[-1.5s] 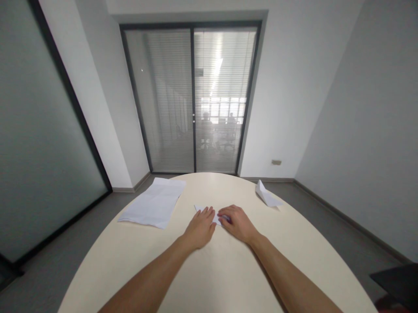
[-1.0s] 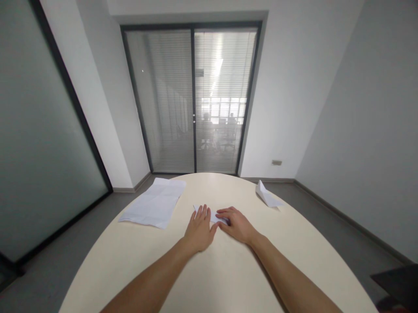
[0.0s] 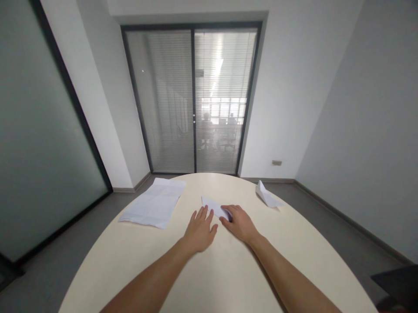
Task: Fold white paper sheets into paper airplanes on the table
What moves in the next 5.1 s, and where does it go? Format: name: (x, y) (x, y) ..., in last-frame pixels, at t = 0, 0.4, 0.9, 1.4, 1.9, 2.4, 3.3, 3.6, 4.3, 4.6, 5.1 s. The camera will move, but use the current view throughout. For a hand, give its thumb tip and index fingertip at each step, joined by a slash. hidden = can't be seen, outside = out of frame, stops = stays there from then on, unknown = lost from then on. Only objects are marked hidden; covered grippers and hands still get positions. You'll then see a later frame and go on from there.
white paper airplane: (216, 210) (216, 208) (216, 207) (216, 205) (223, 199) (241, 195) (251, 194) (252, 194) stops
right hand: (222, 217)/(221, 208) (223, 217)/(221, 208) (225, 215)/(227, 209) (226, 215)/(224, 206) (234, 211)/(229, 204) (251, 205)/(245, 200) (260, 203)/(253, 200) (260, 202)/(255, 200) (243, 207)/(239, 204) (237, 211)/(232, 207) (237, 211)/(232, 207)

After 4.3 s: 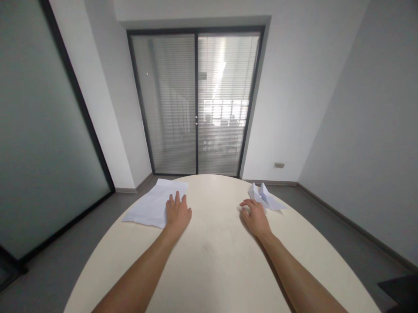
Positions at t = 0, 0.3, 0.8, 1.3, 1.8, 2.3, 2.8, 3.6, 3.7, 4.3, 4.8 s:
white paper sheet: (157, 203) (157, 202) (157, 201) (160, 200) (159, 200) (161, 200) (164, 196) (227, 231) (227, 233) (222, 234) (223, 233)
left hand: (188, 209)/(184, 196) (178, 207)/(175, 199) (176, 205)/(173, 205) (171, 205)/(173, 207) (175, 203)/(173, 204) (174, 205)/(174, 205) (174, 198)/(175, 197) (232, 251)/(229, 248) (225, 234)/(225, 231) (220, 235)/(216, 217) (219, 230)/(215, 214)
right hand: (245, 209)/(241, 206) (240, 213)/(234, 209) (239, 213)/(234, 209) (239, 213)/(234, 209) (239, 213)/(234, 209) (237, 214)/(232, 213) (236, 214)/(232, 213) (227, 211)/(225, 207) (225, 219)/(224, 210) (223, 222)/(231, 208) (226, 223)/(231, 210)

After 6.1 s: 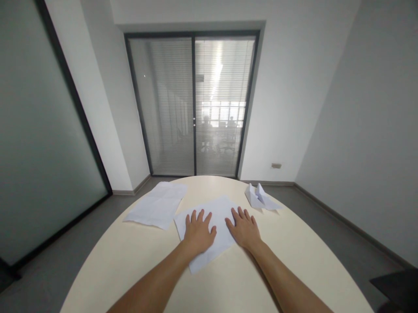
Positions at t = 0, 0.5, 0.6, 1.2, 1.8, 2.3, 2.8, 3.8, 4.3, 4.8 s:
white paper sheet: (218, 228) (212, 225) (212, 224) (213, 222) (212, 221) (213, 223) (216, 226) (222, 213) (217, 214) (216, 216)
left hand: (215, 227)/(211, 213) (210, 224)/(205, 211) (211, 225)/(206, 211) (210, 224)/(209, 210) (209, 221)/(207, 208) (209, 219)/(206, 207) (206, 214)/(208, 211) (203, 206)/(194, 194) (199, 210)/(194, 195) (202, 209)/(204, 202)
right hand: (228, 219)/(233, 209) (217, 227)/(224, 212) (219, 226)/(226, 211) (214, 233)/(221, 212) (214, 236)/(219, 214) (218, 229)/(213, 217) (225, 215)/(218, 215) (243, 200)/(244, 208) (236, 207)/(239, 194) (229, 221)/(223, 213)

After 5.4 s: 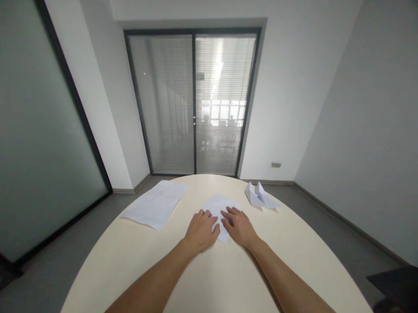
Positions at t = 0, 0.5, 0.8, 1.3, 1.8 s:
white paper sheet: (219, 217) (220, 219) (217, 218) (221, 225) (221, 226)
left hand: (218, 224)/(218, 221) (219, 234)/(219, 220) (216, 229)/(217, 215) (213, 231)/(215, 217) (217, 230)/(211, 211)
right hand: (223, 220)/(221, 212) (228, 217)/(225, 213) (220, 226)/(217, 215) (230, 215)/(227, 211) (231, 216)/(232, 205)

